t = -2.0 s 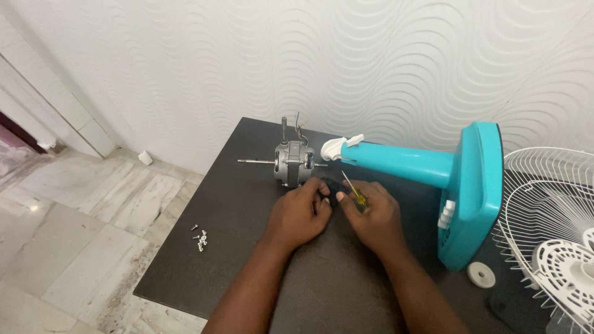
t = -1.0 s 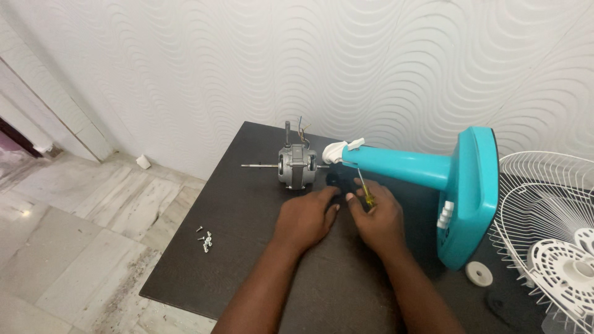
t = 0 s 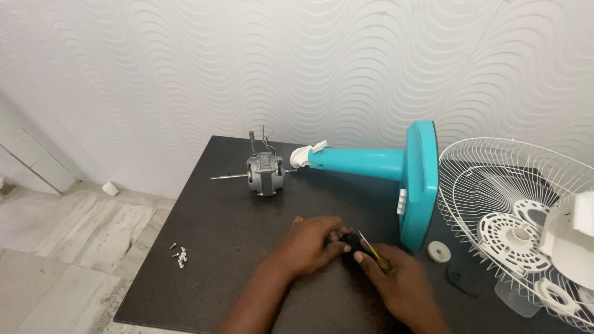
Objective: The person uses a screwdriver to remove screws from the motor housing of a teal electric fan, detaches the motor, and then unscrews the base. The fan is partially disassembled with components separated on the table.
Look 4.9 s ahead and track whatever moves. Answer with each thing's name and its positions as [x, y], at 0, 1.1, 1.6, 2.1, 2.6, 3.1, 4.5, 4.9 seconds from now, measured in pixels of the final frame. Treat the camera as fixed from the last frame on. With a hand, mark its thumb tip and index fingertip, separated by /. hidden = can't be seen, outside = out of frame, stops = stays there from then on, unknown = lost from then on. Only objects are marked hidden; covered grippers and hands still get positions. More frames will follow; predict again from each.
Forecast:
black plastic gearbox housing: [351, 243] [431, 271] [445, 267] stops
yellow screwdriver: [375, 253] [463, 294] [473, 287] [415, 288] [402, 277] [336, 240] [323, 203] [326, 202]
grey metal fan motor: [265, 174] [265, 174] [265, 174] [265, 174] [265, 174] [265, 174] [265, 172] [245, 172]
left hand: [347, 249]/[345, 234] [419, 289]/[407, 280] [418, 282]/[407, 272] [397, 271]/[395, 263] [306, 202]/[297, 203] [306, 197]/[297, 201] [287, 181]/[242, 161] [268, 176]/[218, 164]
right hand: [356, 254]/[364, 251] [448, 282]/[449, 280] [456, 284]/[473, 278] [408, 295]/[414, 303] [398, 284]/[405, 284] [335, 245]/[346, 251] [318, 209]/[330, 210] [319, 208]/[330, 210]

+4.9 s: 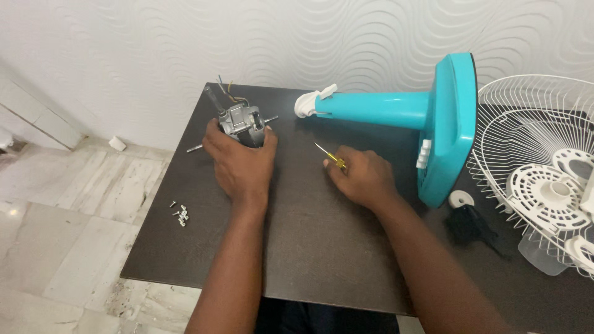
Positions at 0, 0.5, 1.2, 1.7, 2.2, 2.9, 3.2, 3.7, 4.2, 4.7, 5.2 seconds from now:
yellow screwdriver: [334, 158] [333, 158] [332, 157] hidden hidden [374, 130] [389, 125] [403, 127] [402, 125] [400, 124] [393, 126]
grey metal fan motor: [242, 127] [221, 128] [228, 125] stops
teal fan stand with base: [422, 117] [422, 117] [422, 117] [422, 117] [419, 112] [421, 115] [417, 110] [416, 111] [415, 110] [415, 104] [412, 105]
white wing knob bolt: [328, 91] [328, 91] [328, 91] [328, 91] [325, 93] [322, 96] [316, 109] [317, 104] [320, 96] [319, 116] [315, 121]
left hand: [268, 131]/[209, 119] [251, 130]/[190, 130] [254, 129]/[206, 128] [374, 170]/[362, 148] [359, 101]/[347, 89] [318, 101]/[315, 95] [312, 116]/[308, 112] [317, 122]/[306, 121] [320, 132]/[310, 107] [328, 137]/[315, 112] [322, 124]/[308, 123]
right hand: [326, 165]/[339, 166] [326, 164]/[338, 166] [325, 163]/[338, 168] [323, 164]/[330, 159] [329, 174]/[342, 170] [361, 125]/[359, 141] [365, 120]/[366, 126] [371, 119]/[374, 124] [373, 120]/[379, 119] [372, 117]/[377, 120] [360, 122]/[376, 123]

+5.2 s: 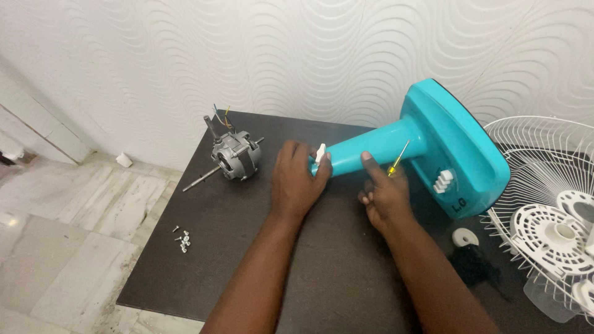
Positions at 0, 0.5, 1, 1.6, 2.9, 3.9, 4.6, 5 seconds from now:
white wing knob bolt: [320, 153] [321, 152] [322, 153] [323, 152] [322, 153] [320, 147] [322, 155] [331, 176]
left hand: [327, 156]/[313, 155] [328, 159]/[312, 159] [324, 160]/[315, 158] [328, 162]/[312, 153] [323, 162]/[315, 141] [320, 152]/[315, 139] [327, 160]/[320, 149] [334, 183]/[329, 174]

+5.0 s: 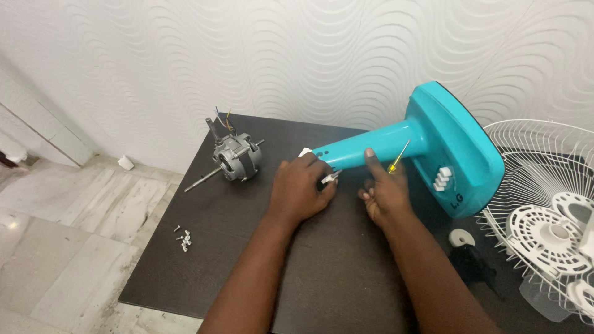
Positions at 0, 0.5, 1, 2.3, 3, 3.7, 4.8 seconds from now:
white wing knob bolt: [330, 177] [327, 190] hidden [324, 193] [322, 189] [322, 193] [314, 180]
left hand: [333, 184]/[328, 175] [331, 195]/[316, 193] [337, 199]/[325, 185] [326, 199]/[325, 184] [324, 196]/[321, 185] [360, 219]/[359, 201] [331, 196]/[321, 186]

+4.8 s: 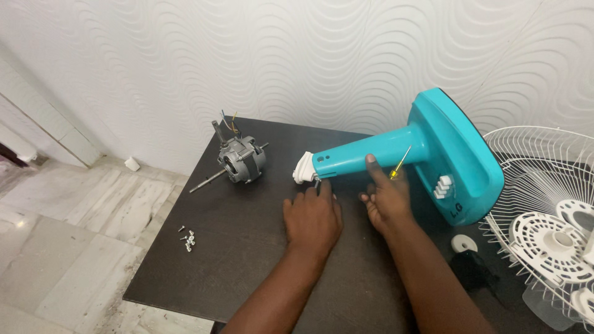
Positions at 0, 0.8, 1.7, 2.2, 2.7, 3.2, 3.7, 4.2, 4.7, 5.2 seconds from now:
white wing knob bolt: [317, 184] hidden hidden hidden [324, 194] [324, 194] [313, 197] [267, 214] [216, 230] [200, 237]
left hand: [334, 200]/[324, 190] [328, 199]/[314, 183] [325, 195]/[322, 182] [327, 195]/[326, 179] [356, 216]/[359, 194] [367, 225]/[357, 191] [363, 216]/[335, 184] [317, 223]/[289, 197] [268, 233]/[238, 210] [252, 234]/[220, 210]

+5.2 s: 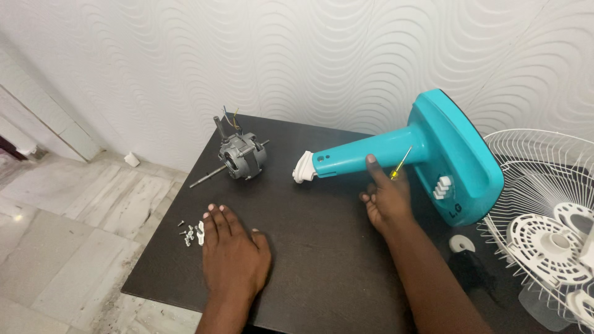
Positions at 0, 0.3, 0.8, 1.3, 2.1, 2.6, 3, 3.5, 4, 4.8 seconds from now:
teal fan stand with base: [417, 151] [416, 149] [415, 147] [412, 143] [411, 144] [407, 142] [404, 144] [404, 145] [408, 146] [388, 139]
left hand: [252, 231]/[221, 207] [271, 224]/[235, 205] [324, 189]/[308, 142] [318, 195]/[313, 160] [332, 193]/[308, 159] [325, 183]/[306, 153] [316, 181]/[299, 147] [317, 183]/[302, 145] [327, 180]/[318, 153] [421, 212]/[381, 160]
right hand: [369, 157]/[386, 157] [367, 157]/[384, 156] [368, 156]/[377, 156] [370, 158]/[374, 155] [367, 158]/[373, 153] [366, 158]/[370, 156] [380, 154]/[389, 153] [378, 156]/[388, 151] [380, 159]/[399, 154] [369, 175]/[377, 169]

